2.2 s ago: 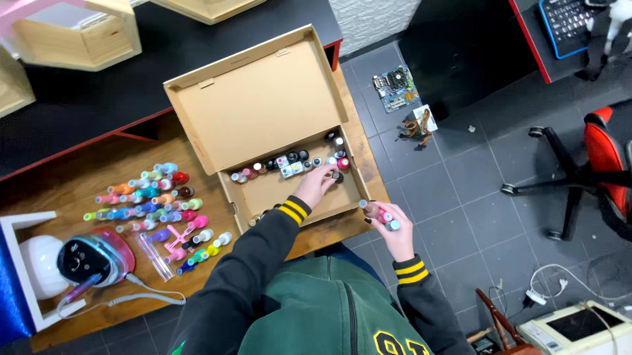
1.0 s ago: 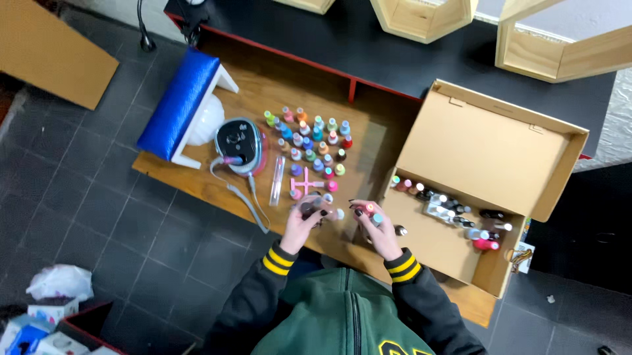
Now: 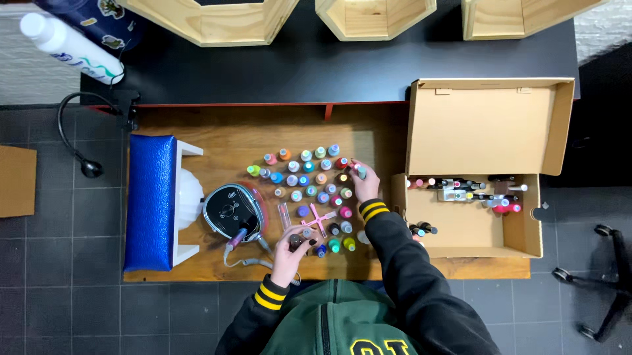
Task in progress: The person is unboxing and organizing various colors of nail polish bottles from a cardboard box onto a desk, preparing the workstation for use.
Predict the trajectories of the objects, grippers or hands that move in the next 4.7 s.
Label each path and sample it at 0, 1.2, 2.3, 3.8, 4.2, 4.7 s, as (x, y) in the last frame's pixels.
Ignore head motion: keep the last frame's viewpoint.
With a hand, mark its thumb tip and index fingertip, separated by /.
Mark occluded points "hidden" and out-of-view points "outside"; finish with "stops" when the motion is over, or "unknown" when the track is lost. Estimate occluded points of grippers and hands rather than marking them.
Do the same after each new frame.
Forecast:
teal nail polish bottle: (361, 173) (360, 185) stops
dusty rose nail polish bottle: (307, 233) (310, 227) (362, 212) (358, 201) stops
dark nail polish bottle: (295, 241) (298, 233) (329, 226) (370, 220) (361, 217) (362, 216)
left hand: (313, 240)/(310, 230) (314, 233)/(314, 223) (345, 234)/(342, 205) (338, 236)/(338, 220) (316, 237)/(315, 227) (335, 238)/(336, 227)
right hand: (348, 169)/(353, 159) (356, 190)/(357, 177) (355, 221)/(357, 207) (372, 226)/(376, 217) (364, 223)/(367, 213) (382, 233)/(382, 222)

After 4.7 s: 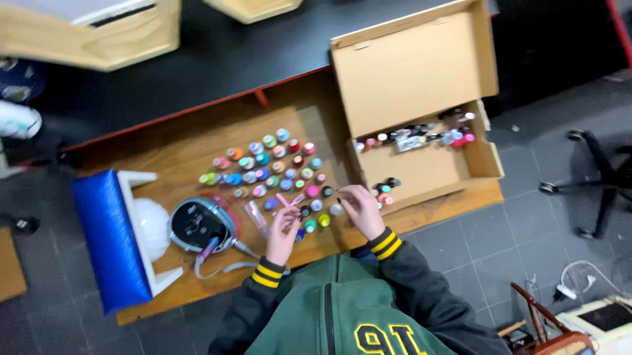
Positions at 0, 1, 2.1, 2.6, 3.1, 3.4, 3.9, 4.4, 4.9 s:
light blue nail polish bottle: (448, 137) (458, 135) (517, 173) (506, 165) (448, 168) (419, 170) (357, 204) (383, 192) (393, 188)
hot pink nail polish bottle: (461, 141) hidden (459, 140) (460, 157) (416, 173) (399, 181) (345, 212) (371, 197) (380, 194)
black nail polish bottle: (392, 182) (392, 182) hidden hidden hidden hidden (392, 183) (406, 189) (403, 195)
left hand: (300, 219)/(297, 209) (394, 196)/(392, 187) (465, 141)/(467, 132) (463, 146)/(464, 137) (435, 170)/(432, 156) (419, 182)/(414, 162) (359, 203)/(351, 195) (390, 194)/(376, 185) (406, 197)/(394, 186)
right hand: (343, 200)/(339, 190) (456, 140)/(458, 129) (522, 179)/(523, 170) (511, 166)/(511, 156) (455, 161)/(448, 158) (426, 166)/(418, 158) (400, 188)/(391, 179) (414, 182)/(403, 174) (409, 184)/(401, 175)

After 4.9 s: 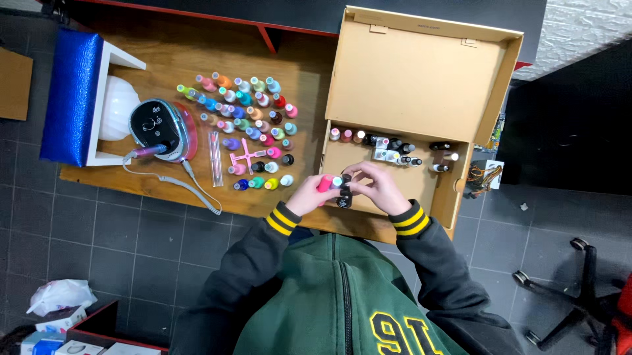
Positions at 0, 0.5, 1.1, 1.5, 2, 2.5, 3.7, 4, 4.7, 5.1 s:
light blue nail polish bottle: (337, 182) (287, 184) (271, 185) (243, 187) (165, 163) (124, 86) (168, 70) (153, 66) (169, 73) (177, 57)
hot pink nail polish bottle: (325, 183) (278, 191) (262, 193) (230, 196) (144, 173) (100, 92) (143, 70) (131, 69) (152, 77) (145, 72)
black nail polish bottle: (345, 195) (301, 188) (286, 188) (254, 187) (176, 162) (133, 85) (164, 67) (188, 56) hidden hidden
black nail polish bottle: (338, 184) (337, 184) (340, 182) (297, 174) (213, 123) (176, 61) (185, 68) stops
left hand: (343, 197)/(340, 182) (295, 191)/(290, 180) (280, 192)/(276, 187) (247, 194)/(242, 190) (163, 167)/(157, 162) (117, 87)/(115, 82) (156, 70)/(153, 60) (146, 63)/(145, 60) (162, 77)/(162, 72) (159, 74)/(161, 62)
right hand: (347, 184)/(346, 173) (343, 190)/(339, 179) (344, 176)/(341, 167) (296, 170)/(292, 159) (201, 122)/(198, 111) (163, 61)/(156, 47) (138, 54)/(133, 43) (177, 49)/(176, 36) (154, 57)/(146, 41) (162, 51)/(158, 41)

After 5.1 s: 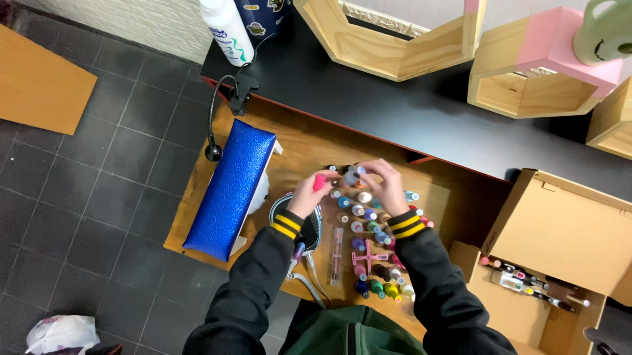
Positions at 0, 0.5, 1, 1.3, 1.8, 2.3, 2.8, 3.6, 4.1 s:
light blue nail polish bottle: (354, 175) (367, 171) stops
brown nail polish bottle with cream cap: (493, 263) (493, 263) (493, 263) (493, 263) (493, 263) (493, 263) (493, 263) (492, 262) (502, 306)
left hand: (333, 188)/(336, 176) (307, 183)/(309, 175) (313, 182)/(314, 171) (316, 183)/(321, 174) (319, 184)/(322, 176) (327, 204)/(337, 190) (413, 284)/(421, 282) (461, 306)/(466, 301) (503, 321)/(511, 302)
right hand: (356, 177)/(355, 167) (367, 172)/(366, 164) (368, 181)/(368, 167) (376, 205)/(375, 195) (387, 228)/(386, 220) (401, 237)/(400, 229) (480, 293)/(482, 286) (498, 271)/(500, 260) (526, 314)/(528, 308)

